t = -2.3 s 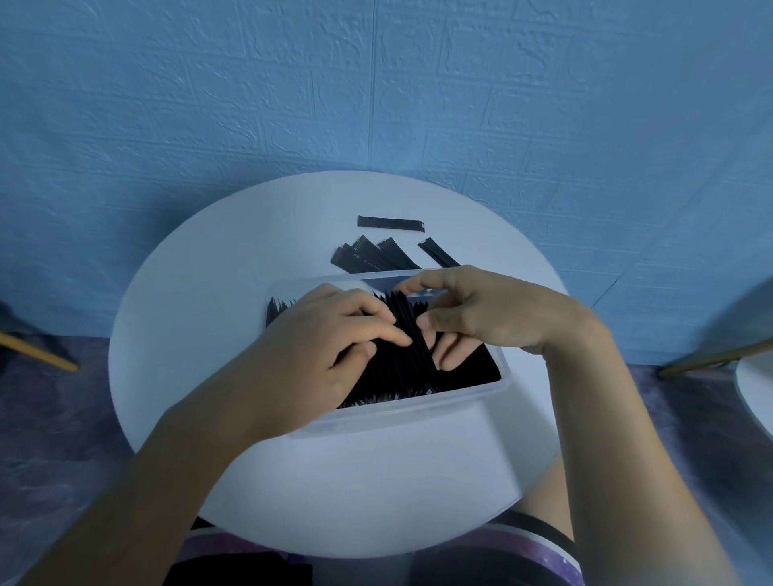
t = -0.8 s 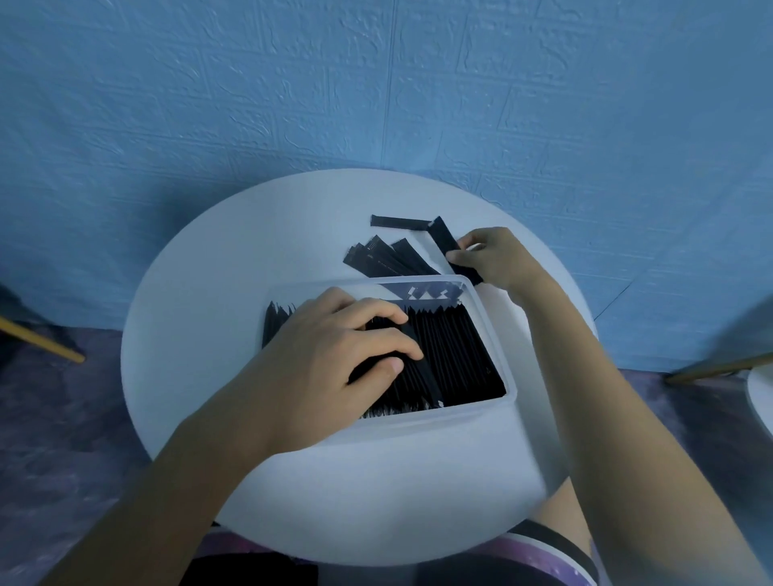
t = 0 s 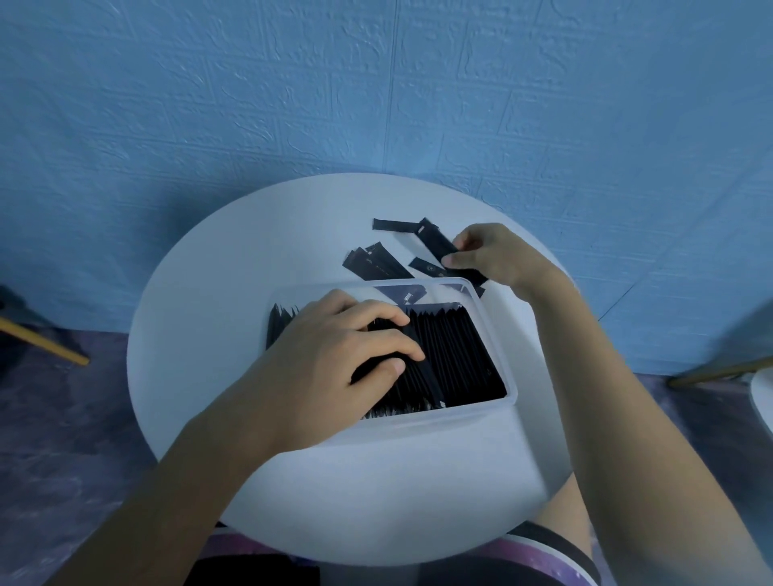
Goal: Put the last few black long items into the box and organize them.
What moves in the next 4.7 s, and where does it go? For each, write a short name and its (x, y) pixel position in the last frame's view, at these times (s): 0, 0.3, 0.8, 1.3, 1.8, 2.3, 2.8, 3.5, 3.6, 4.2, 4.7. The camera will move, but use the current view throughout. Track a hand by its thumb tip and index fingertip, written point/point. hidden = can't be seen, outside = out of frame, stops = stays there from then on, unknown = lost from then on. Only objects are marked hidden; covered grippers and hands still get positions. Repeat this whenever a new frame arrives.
clear plastic box of black sachets: (389, 353) (389, 353) (389, 353) (389, 353) (389, 353) (386, 351) (363, 347) (347, 343) stops
black stick sachets: (449, 254) (455, 282) (424, 327) (426, 335) (424, 340) (423, 339) hidden hidden hidden hidden hidden
black stick sachet with gold print: (435, 271) (435, 271) (435, 271) (435, 271) (435, 271) (435, 271) (435, 271) (435, 271) (442, 276) (447, 297) (463, 303)
left hand: (396, 354)/(421, 353) (399, 348)/(421, 346) (399, 349)/(427, 341) (397, 347)/(421, 336) (369, 336)/(412, 334) (373, 343)/(408, 331) (359, 339)/(398, 320) (382, 338)/(408, 333) (384, 341)/(415, 331) (381, 339)/(404, 345) (383, 339)/(406, 345)
right hand: (444, 262)/(455, 257) (444, 286)/(466, 295) (436, 322)/(436, 349) (433, 336)/(432, 335) (431, 340)/(423, 308) (430, 341)/(420, 325) (420, 334)/(405, 329) (461, 264)/(449, 268) (458, 268)/(455, 267) (437, 295)/(442, 299) (461, 306)/(464, 305)

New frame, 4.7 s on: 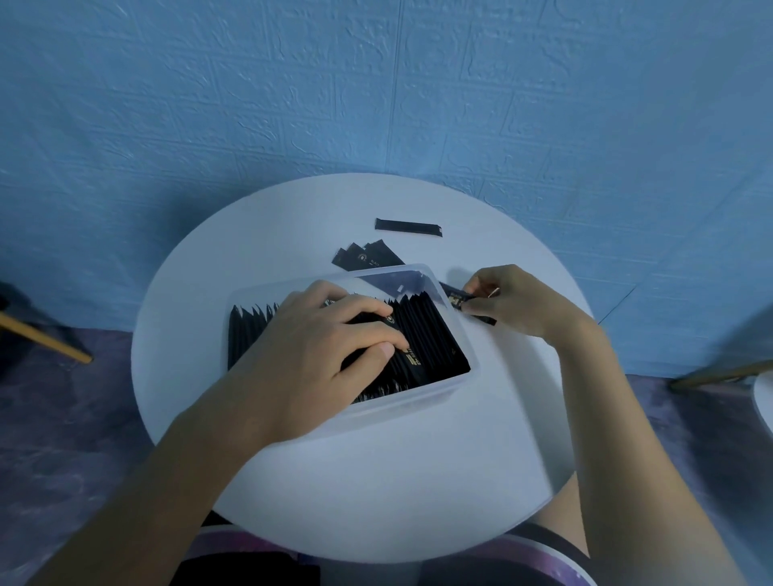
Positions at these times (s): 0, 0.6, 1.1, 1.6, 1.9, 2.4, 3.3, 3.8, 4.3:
black stick sachet with gold print: (465, 302) (406, 320) (408, 318) (416, 333) stops
small bunch of black stick sachets: (365, 257) (365, 257) (365, 257) (365, 257) (365, 257) (366, 257) (433, 268) (449, 278) (457, 246)
black stick sachet: (408, 227) (408, 227) (408, 227) (408, 227) (408, 227) (408, 227) (419, 254) (428, 258) (428, 258)
left hand: (385, 338)/(408, 344) (386, 341)/(409, 340) (378, 328)/(404, 319) (387, 336)/(412, 318) (382, 331)/(405, 327) (376, 334)/(402, 333) (382, 335)/(407, 335) stops
right hand: (463, 306)/(466, 305) (407, 333)/(412, 321) (417, 322)/(413, 330) (432, 326)/(410, 337) (428, 320)/(416, 334) (378, 275)/(382, 261) (423, 264)/(421, 245) (440, 290)/(445, 280) (454, 243)/(458, 240)

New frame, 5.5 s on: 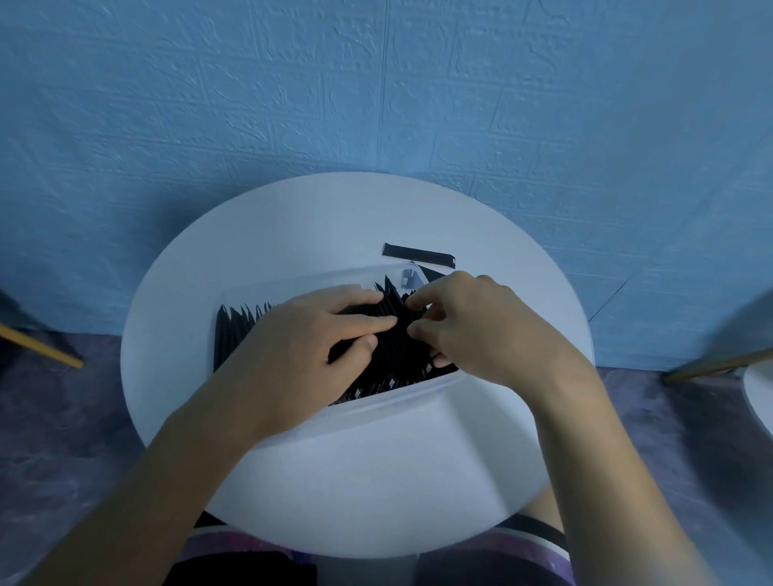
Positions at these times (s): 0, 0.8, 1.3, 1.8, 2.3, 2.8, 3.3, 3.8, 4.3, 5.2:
black stick sachet: (432, 274) (432, 274) (432, 274) (441, 281) (446, 285) (416, 250) (432, 274) (418, 292) (417, 318) (422, 329)
black stick sachet: (419, 255) (419, 255) (419, 255) (419, 255) (419, 255) (413, 254) (432, 274) (421, 292) (420, 317) (428, 329)
left hand: (368, 333)/(396, 319) (384, 333)/(406, 313) (379, 335)/(402, 316) (379, 334)/(404, 320) (377, 332)/(404, 320) (378, 331)/(404, 319) (378, 331)/(404, 320) (376, 329)/(402, 321) (379, 331)/(406, 315) (387, 322)/(406, 290)
right hand: (415, 321)/(407, 320) (427, 324)/(409, 331) (442, 331)/(424, 340) (429, 285)/(424, 300) (448, 292)/(445, 281) (419, 257)/(419, 256) (424, 283)/(429, 270) (402, 308)/(418, 259) (423, 313)/(418, 296) (417, 323)/(421, 315)

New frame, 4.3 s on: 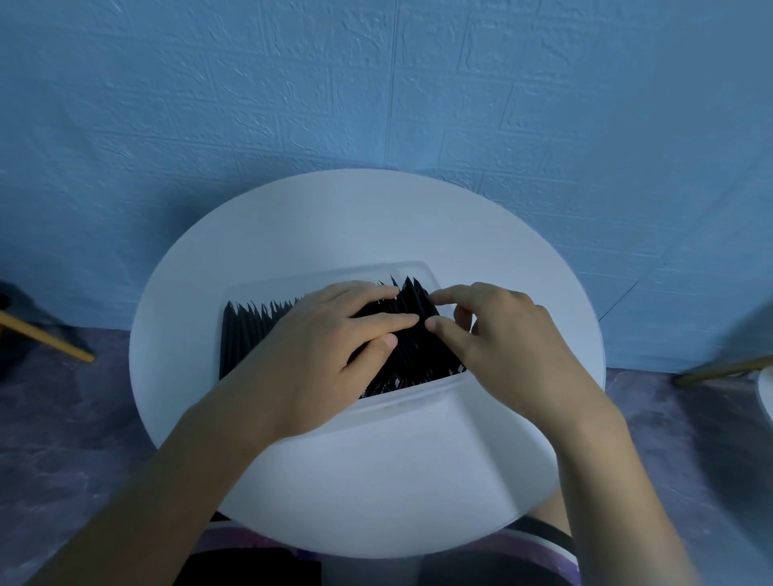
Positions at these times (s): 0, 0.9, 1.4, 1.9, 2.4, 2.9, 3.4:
clear plastic box of black sachets: (344, 338) (346, 340) (362, 333) (363, 337) (373, 302) (375, 256) (382, 225)
left hand: (386, 330)/(413, 313) (394, 321)/(414, 288) (402, 298)/(419, 275) (333, 314)/(345, 288) (331, 262)/(346, 254) (357, 277)/(347, 243) (367, 242)/(349, 216)
right hand: (431, 312)/(426, 294) (425, 322)/(429, 314) (458, 315)/(455, 295) (396, 338)/(410, 275) (414, 297)/(435, 241) (395, 291)/(426, 233) (405, 244)/(429, 208)

